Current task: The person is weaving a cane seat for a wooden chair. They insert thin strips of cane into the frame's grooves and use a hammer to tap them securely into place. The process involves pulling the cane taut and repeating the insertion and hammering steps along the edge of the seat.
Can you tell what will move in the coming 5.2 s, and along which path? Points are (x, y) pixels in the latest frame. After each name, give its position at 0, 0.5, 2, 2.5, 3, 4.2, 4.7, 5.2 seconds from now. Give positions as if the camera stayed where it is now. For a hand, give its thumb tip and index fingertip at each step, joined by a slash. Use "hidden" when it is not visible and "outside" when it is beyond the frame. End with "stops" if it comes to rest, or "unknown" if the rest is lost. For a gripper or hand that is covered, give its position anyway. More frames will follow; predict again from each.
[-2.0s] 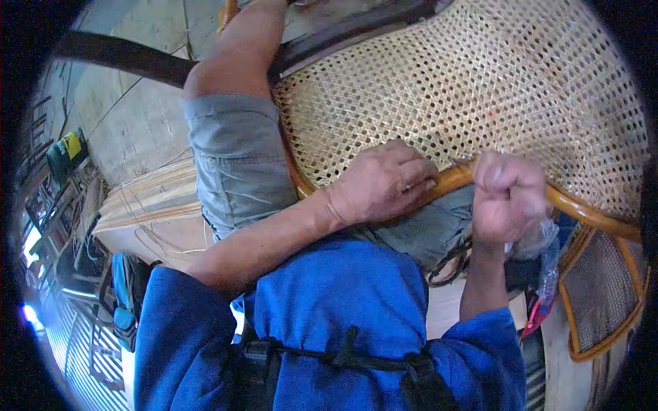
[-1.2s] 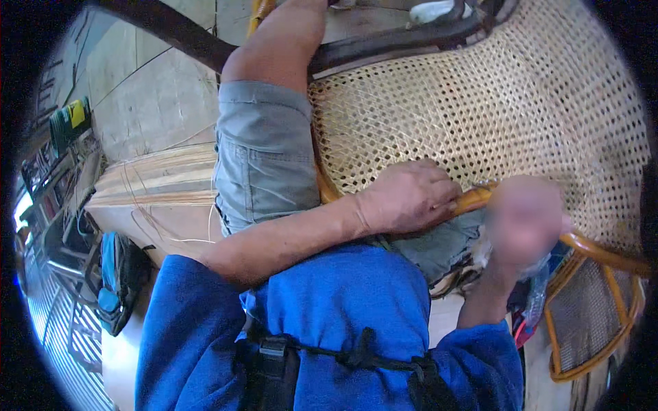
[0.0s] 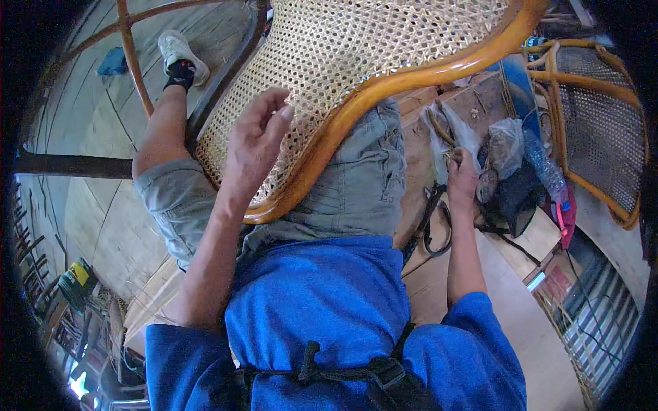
black-handled scissors: (439, 224) (439, 224) (433, 228) (442, 233) (411, 222) (413, 232) stops
short thin cane strip: hidden hidden (409, 161) (410, 169) (411, 167) (413, 175) (418, 166) (413, 169)
left hand: (288, 111)/(285, 98) (292, 149)/(294, 134) (409, 162)/(409, 166) (410, 167)/(408, 168) (411, 172)/(407, 176) (407, 180)/(408, 181) (408, 167)/(405, 176) (406, 175)/(409, 176)
right hand: (454, 161)/(458, 150) (460, 163)/(460, 157) (436, 213)/(441, 199) (443, 215)/(437, 212) (407, 180)/(410, 184) (417, 183)/(414, 173) (425, 167)/(423, 163) (424, 169)/(421, 164)

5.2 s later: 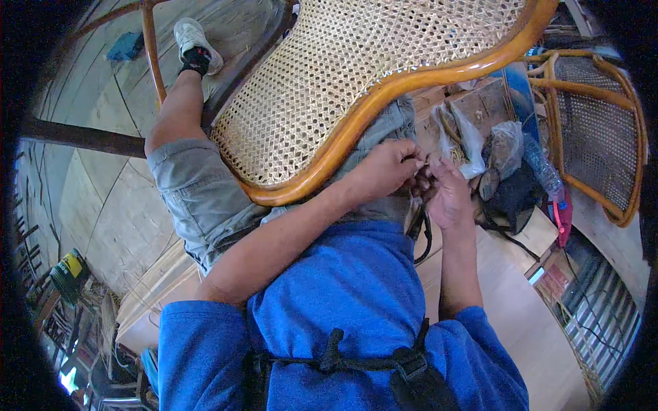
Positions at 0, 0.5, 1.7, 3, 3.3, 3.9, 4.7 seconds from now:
short thin cane strip: (427, 161) (416, 134) (361, 95) hidden hidden hidden hidden
right hand: (436, 161)/(433, 157) (419, 111)/(417, 113) (365, 96)/(365, 90) (369, 96)/(363, 91) (372, 96)/(364, 92) (370, 100)/(363, 93) (370, 104)/(363, 96)

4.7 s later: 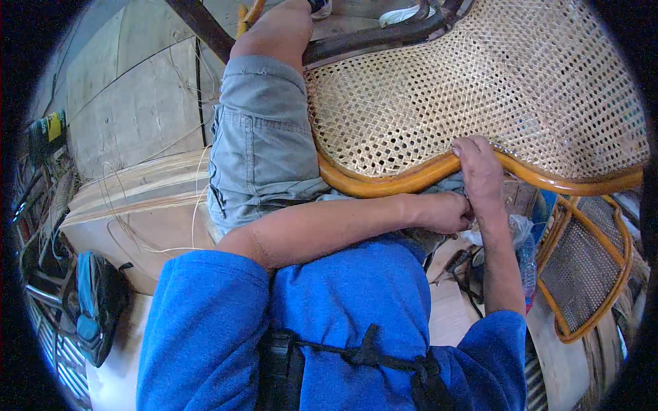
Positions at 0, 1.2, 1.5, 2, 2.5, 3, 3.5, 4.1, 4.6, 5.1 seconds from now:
short thin cane strip: hidden (456, 139) (455, 136) (455, 133) (454, 131) (463, 132) (474, 133) (488, 170) (483, 162) (478, 155)
left hand: (466, 227)/(464, 223) (452, 153)/(443, 142) (441, 150)/(436, 137) (452, 151)/(442, 140) (443, 147)/(434, 140) (443, 143)/(433, 136) (446, 136)/(431, 125) (442, 137)/(420, 131) (454, 137)/(435, 131) (443, 145)/(431, 131)
right hand: (461, 153)/(459, 143) (468, 146)/(464, 142) (464, 141)/(462, 134) (458, 141)/(456, 133) (462, 134)/(461, 124) (470, 137)/(470, 129) (481, 139)/(482, 130) (494, 175)/(490, 169) unknown

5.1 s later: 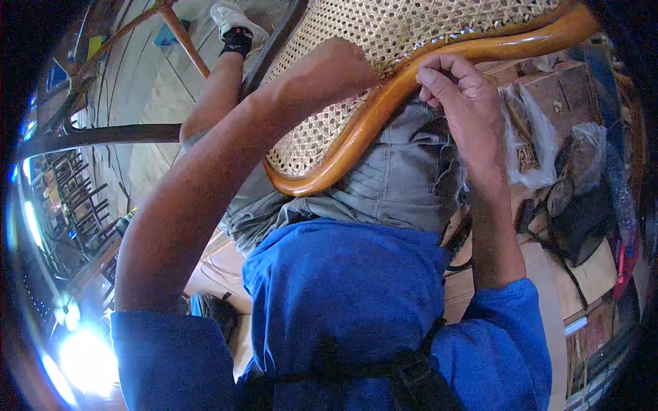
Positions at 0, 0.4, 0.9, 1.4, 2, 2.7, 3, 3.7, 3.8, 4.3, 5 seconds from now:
short thin cane strip: (417, 72) (377, 75) (369, 83) (374, 65) (382, 72) (382, 104) hidden hidden hidden hidden hidden
left hand: (376, 90)/(358, 84) (362, 90)/(368, 87) (353, 90)/(361, 84) (362, 70)/(377, 81) (373, 89)/(376, 81) (370, 118)/(379, 123) (342, 141)/(352, 135) stops
right hand: (424, 72)/(419, 71) (397, 76)/(390, 62) (385, 80)/(383, 71) (384, 65)/(379, 57) (397, 76)/(394, 70) (391, 101)/(387, 98) (385, 63)/(382, 59) (395, 73)/(390, 71) (399, 75)/(396, 70) (398, 77)/(392, 71) (405, 81)/(393, 74)

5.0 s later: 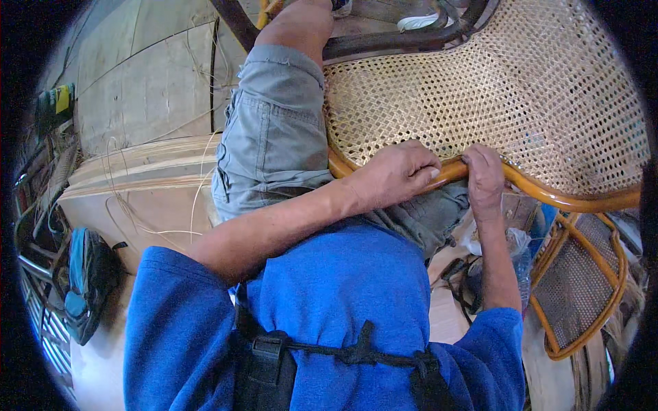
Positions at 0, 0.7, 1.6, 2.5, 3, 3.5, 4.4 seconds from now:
small metal hammer: (439, 252) (439, 252) (450, 271) (503, 183) (485, 188) (495, 199) (482, 195)
left hand: (434, 175)/(433, 169) (427, 166)/(426, 163) (476, 152)/(477, 140) (475, 153)/(474, 152) (480, 159)/(478, 154) (478, 140)/(477, 130) (420, 207)/(436, 154)
right hand: (470, 160)/(469, 152) (483, 157)/(484, 146) (461, 263)/(457, 260) (481, 222)/(479, 218) (467, 224)/(467, 220) (473, 228)/(468, 228) (464, 224)/(468, 215)

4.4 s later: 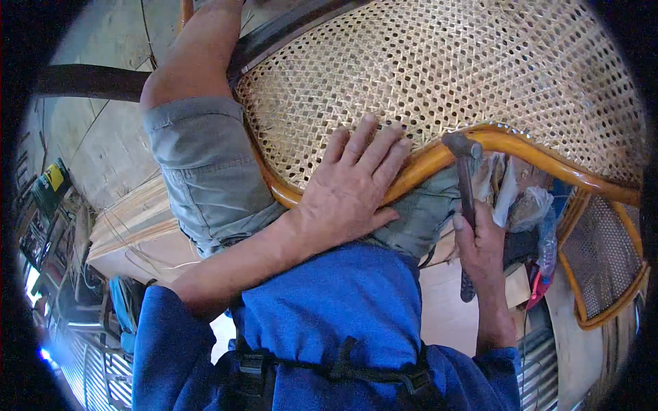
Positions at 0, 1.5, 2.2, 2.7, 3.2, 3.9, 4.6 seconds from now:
small metal hammer: (467, 200) (460, 196) (478, 192) (471, 194) (461, 202) (451, 206) (446, 206)
left hand: (395, 211)/(403, 144) (392, 199)/(403, 149) (420, 195)/(436, 140) (393, 204)/(409, 151) (381, 219)/(398, 161) (374, 211)/(397, 164) (325, 229)/(333, 184)
right hand: (458, 219)/(464, 203) (457, 208)/(460, 208) (469, 207)/(466, 209) (460, 209)/(459, 210) (444, 220)/(446, 215) (436, 222)/(444, 221) (437, 224)/(443, 228)

